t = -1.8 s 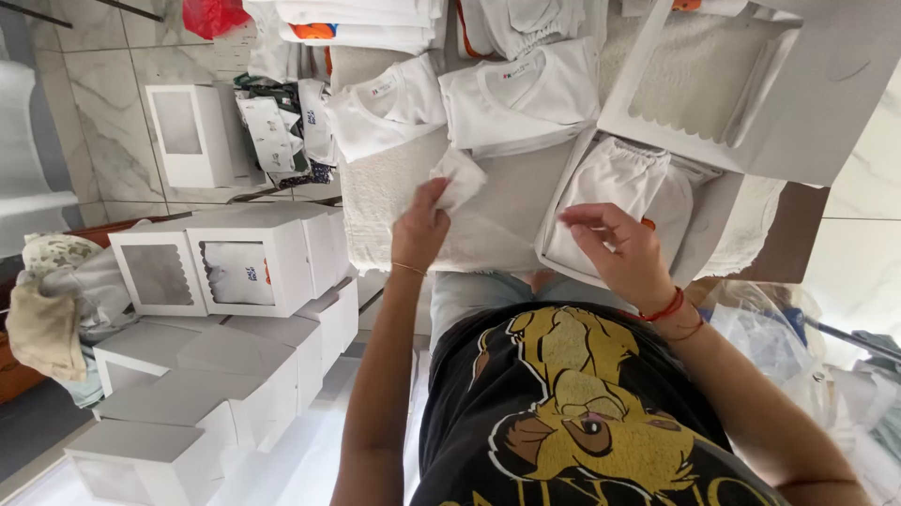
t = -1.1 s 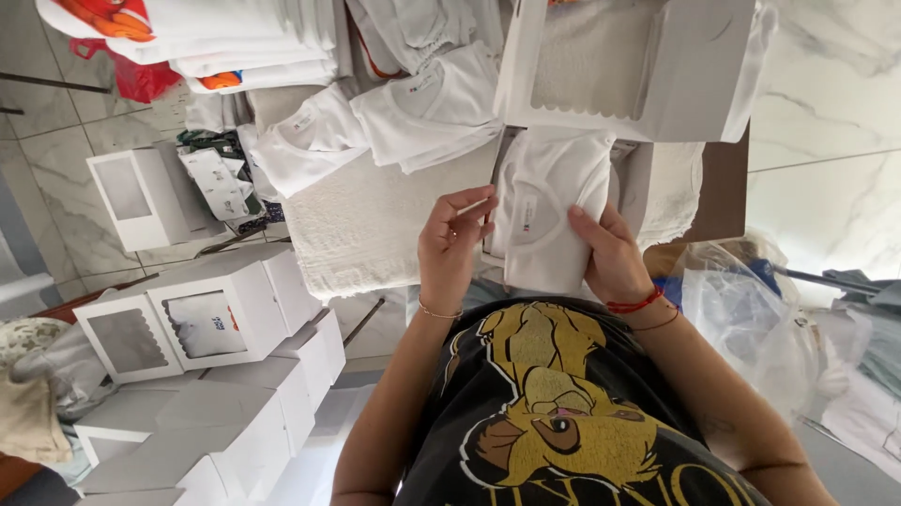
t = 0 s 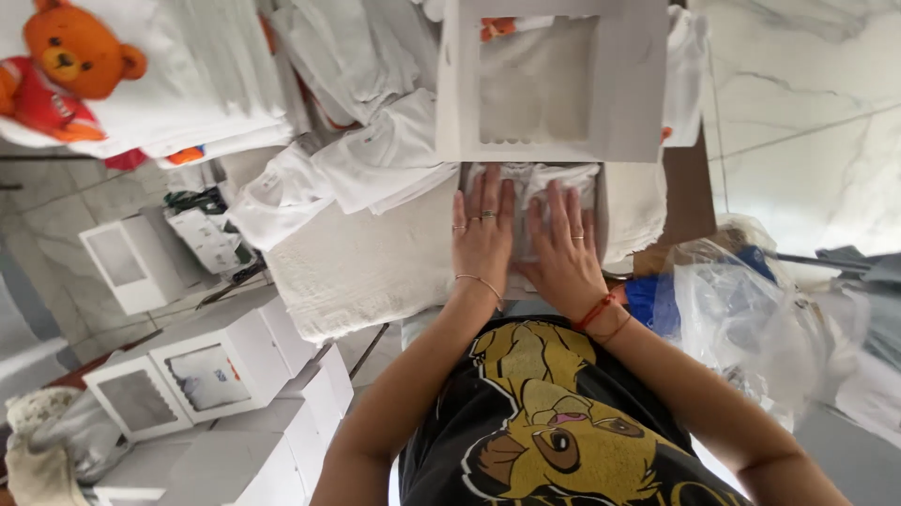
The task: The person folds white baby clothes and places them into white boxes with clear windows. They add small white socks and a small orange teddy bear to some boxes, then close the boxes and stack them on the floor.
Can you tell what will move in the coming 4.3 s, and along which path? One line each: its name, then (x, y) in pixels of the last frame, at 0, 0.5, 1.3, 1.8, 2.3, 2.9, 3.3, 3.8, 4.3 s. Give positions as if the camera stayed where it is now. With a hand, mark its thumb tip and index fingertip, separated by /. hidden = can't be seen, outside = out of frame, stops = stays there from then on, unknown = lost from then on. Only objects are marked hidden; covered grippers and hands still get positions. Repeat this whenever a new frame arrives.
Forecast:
folded white wrap top: (563, 211) (563, 231) (563, 231) (563, 231) (563, 231) (563, 231) hidden hidden hidden
small white cloth with blue lettering: (237, 217) (237, 217) (181, 218) (311, 274) (536, 260) (536, 260) hidden hidden hidden
white Dale Boca bodysuit: hidden hidden hidden hidden (696, 99) (746, 131) (536, 245) (536, 245) (530, 269)
left hand: (501, 221)/(511, 180) (264, 289)/(260, 283) (220, 236)/(213, 226) (377, 305)/(365, 262) (495, 310)/(487, 270) (494, 257)/(521, 211) (540, 263)/(504, 210) (495, 229)/(496, 194) (455, 174)/(438, 169)
right hand: (513, 264)/(529, 201) (371, 294)/(354, 282) (222, 277)/(227, 275) (393, 247)/(418, 207) (612, 211)/(611, 194) (732, 148)/(744, 123) (556, 269)/(587, 220) (570, 257)/(588, 214) (685, 187)/(711, 187)

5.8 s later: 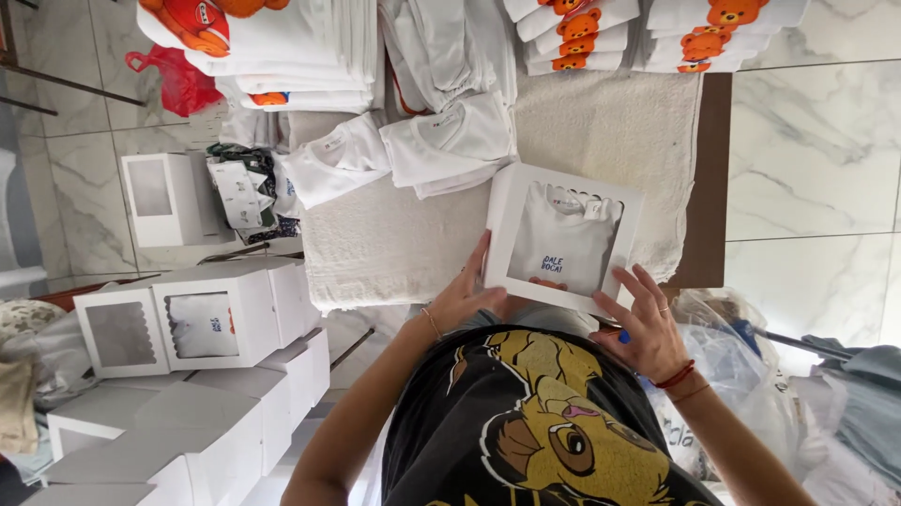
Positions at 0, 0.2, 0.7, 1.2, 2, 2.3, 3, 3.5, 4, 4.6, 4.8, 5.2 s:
white window box: (563, 239) (566, 238) (565, 232) (387, 255) (187, 340) (165, 349) (174, 350) stops
white Dale Boca bodysuit: (563, 242) (560, 243) (560, 243) (350, 284) (168, 349) (142, 359) (161, 357) stops
white window box: (124, 332) (124, 332) (124, 332) (124, 332) (124, 332) (124, 332) (91, 328) (275, 245) (412, 237) (551, 237) (544, 229) (543, 220)
left hand: (508, 295)/(487, 232) (507, 251)/(496, 215) (515, 274)/(490, 231) (356, 372)/(324, 294) (187, 380)/(176, 397) (168, 390)/(151, 416) (189, 342)/(134, 356) (52, 383)/outside (335, 344)/(258, 252) (542, 299)/(486, 205) (541, 297)/(484, 202) (549, 293)/(511, 206)
right hand: (587, 330)/(594, 293) (606, 284)/(628, 244) (606, 281)/(581, 271) (412, 336)/(394, 338) (182, 308)/(178, 292) (95, 293)/(119, 282) (70, 311)/(73, 280) (221, 149)/(247, 149) (484, 204)/(460, 178) (569, 259)/(623, 190) (557, 265)/(622, 189) (548, 260)/(630, 175)

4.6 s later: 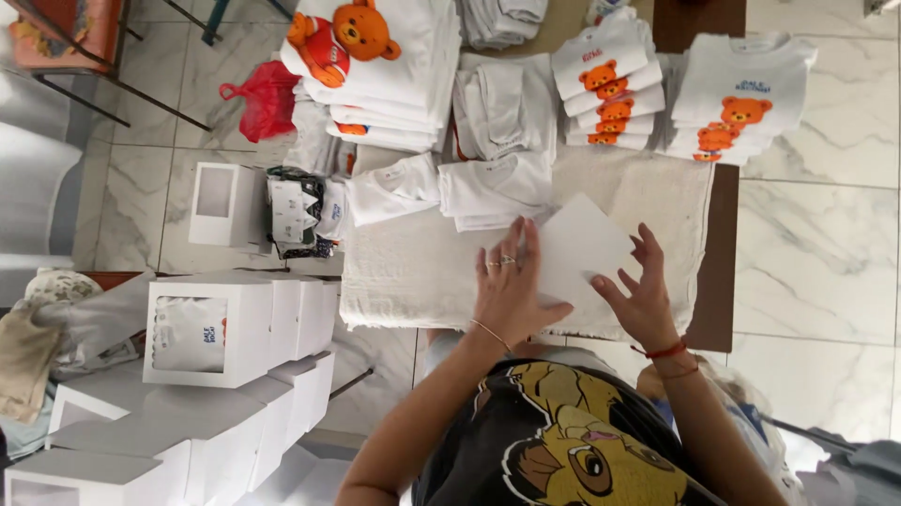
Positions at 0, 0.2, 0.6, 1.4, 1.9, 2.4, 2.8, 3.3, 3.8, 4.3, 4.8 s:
white window box: (580, 260) (574, 253) (575, 244) (588, 237) (641, 261) (645, 285) (623, 276) (635, 268) (654, 234) stops
folded white blanket with orange bear: (363, 39) (363, 39) (363, 39) (363, 39) (363, 39) (363, 39) (363, 39) (363, 39) (363, 39) (399, 12) (723, 355)
left hand: (568, 312)/(530, 220) (566, 311)/(527, 219) (573, 309)/(551, 224) (578, 301)/(548, 210) (601, 293)/(605, 201) (627, 281)/(658, 190) (630, 170)/(624, 157) (590, 118)/(599, 178) (387, 105)/(388, 47) (407, 50)/(376, 18) (619, 293)/(619, 303)
right hand: (594, 280)/(645, 227) (583, 284)/(645, 226) (576, 278)/(652, 215) (592, 263)/(661, 222) (651, 299)/(724, 269) (703, 303)/(699, 269) (625, 251)/(589, 271) (722, 282)/(728, 226) (713, 241)/(716, 207) (697, 271)/(701, 248) (779, 404)/(746, 336)

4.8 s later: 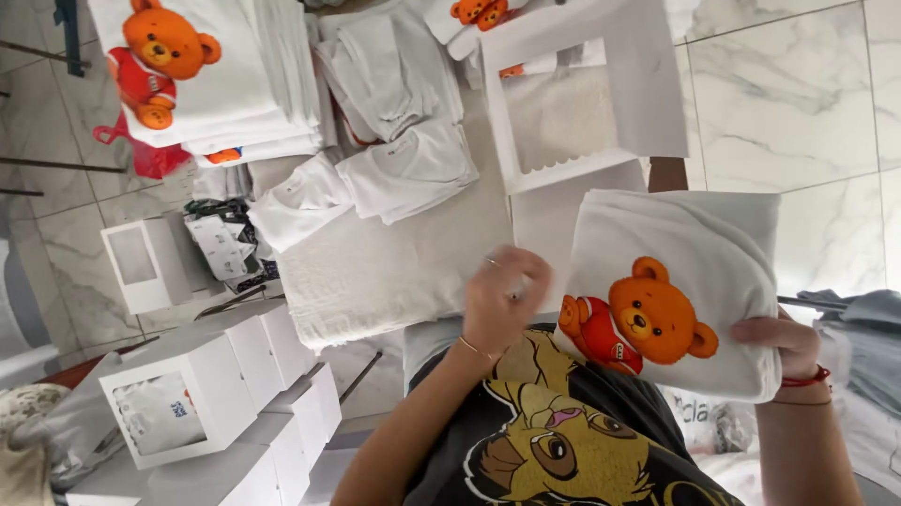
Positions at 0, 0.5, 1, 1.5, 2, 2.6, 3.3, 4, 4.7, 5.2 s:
folded white blanket with orange bear: (669, 295) (590, 246) (572, 243) (576, 235) (572, 232) (578, 229) (582, 229) (541, 227) stops
folded white baby pants: (377, 67) (377, 67) (377, 67) (377, 67) (377, 67) (377, 67) (377, 67) (377, 67) (376, 74) (402, 170)
left hand: (542, 270)/(546, 279) (510, 258)/(508, 204) (502, 251)/(504, 196) (509, 247)/(501, 192) (542, 281)/(543, 281) (548, 250)/(554, 211) (539, 257)/(546, 221) (504, 240)/(497, 239) (395, 146)/(385, 123) (397, 187)/(388, 167)
right hand: (732, 332)/(692, 263) (636, 256)/(610, 232) (619, 251)/(617, 207) (565, 265)/(566, 224) (567, 288)/(567, 218) (578, 264)/(587, 214) (642, 188)/(646, 182) (633, 237)/(636, 213) (547, 208)/(542, 198) (388, 180)/(375, 126)

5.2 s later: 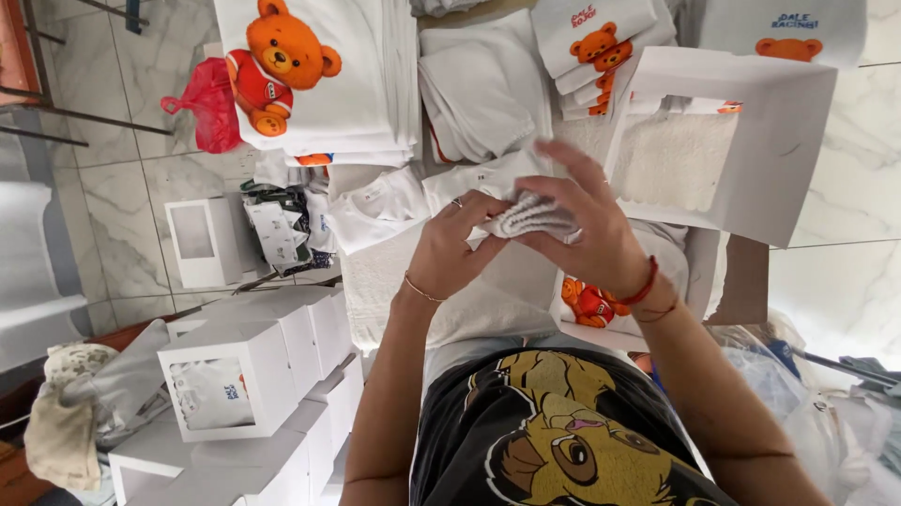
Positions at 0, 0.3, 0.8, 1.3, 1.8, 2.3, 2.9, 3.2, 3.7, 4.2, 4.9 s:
folded white baby pants: (532, 222) (543, 273) (562, 282) (607, 292) (647, 305) (600, 274) stops
white Dale Rojo bodysuit: (588, 25) (588, 25) (588, 25) (588, 25) (588, 25) (588, 25) (588, 25) (588, 25) (591, 8) outside (462, 271)
left hand: (511, 231)/(510, 212) (513, 245)/(527, 230) (549, 273)/(547, 269) (593, 313)/(610, 289) (615, 328)/(611, 286) (572, 308)/(576, 310) (591, 311)/(579, 315) (559, 292)/(554, 290) (462, 292)/(466, 274) (436, 281)/(447, 262) (479, 298)/(469, 247)
right hand: (514, 229)/(518, 179) (555, 255)/(554, 213) (582, 277)/(587, 242) (599, 326)/(625, 247) (670, 291)/(649, 256) (621, 237)/(626, 226) (630, 282)/(615, 274) (662, 233)/(652, 227) (606, 40)/(573, 35) (573, 21)/outside (477, 265)/(471, 239)

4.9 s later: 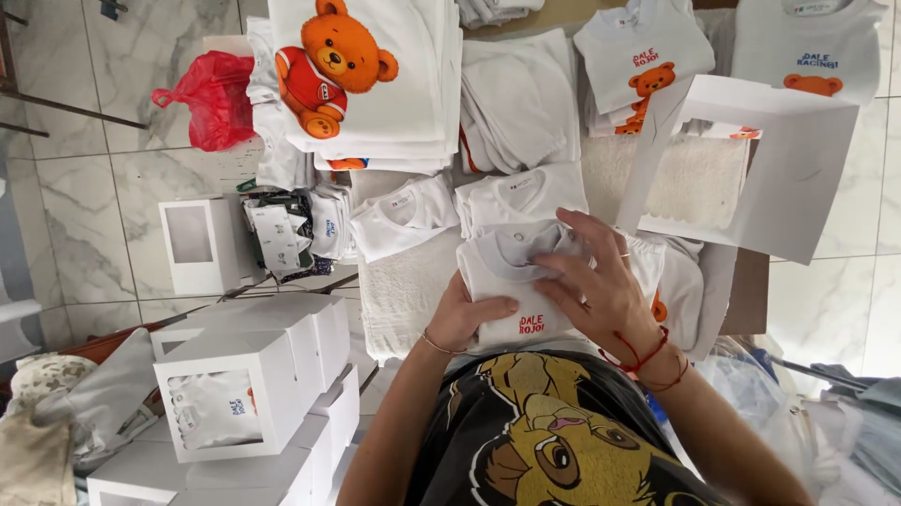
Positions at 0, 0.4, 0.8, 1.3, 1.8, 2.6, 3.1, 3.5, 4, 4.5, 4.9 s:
white Dale Rojo bodysuit: (521, 285) (513, 299) (504, 310) (490, 319) (431, 318) stops
stack of folded white wrap tops: (521, 197) (521, 197) (521, 197) (521, 197) (512, 214) (520, 203) (512, 206) (515, 212) (507, 219) (507, 212) (519, 216)
left hand: (527, 312)/(513, 261) (521, 321)/(503, 273) (512, 327)/(498, 283) (494, 335)/(479, 291) (432, 308)/(416, 277) (489, 257)/(467, 237) (505, 245)/(496, 249) (486, 227)/(491, 227) (491, 252)/(470, 233) (480, 252)/(478, 226) (413, 226)/(406, 196)
right hand: (539, 280)/(536, 254) (533, 289)/(544, 274) (528, 297)/(523, 275) (514, 311)/(532, 263) (508, 224)/(494, 200) (512, 192)/(504, 172) (495, 218)/(490, 166) (505, 204)/(503, 180) (497, 234)/(499, 183) (518, 230)/(497, 199) (483, 249)/(470, 223)

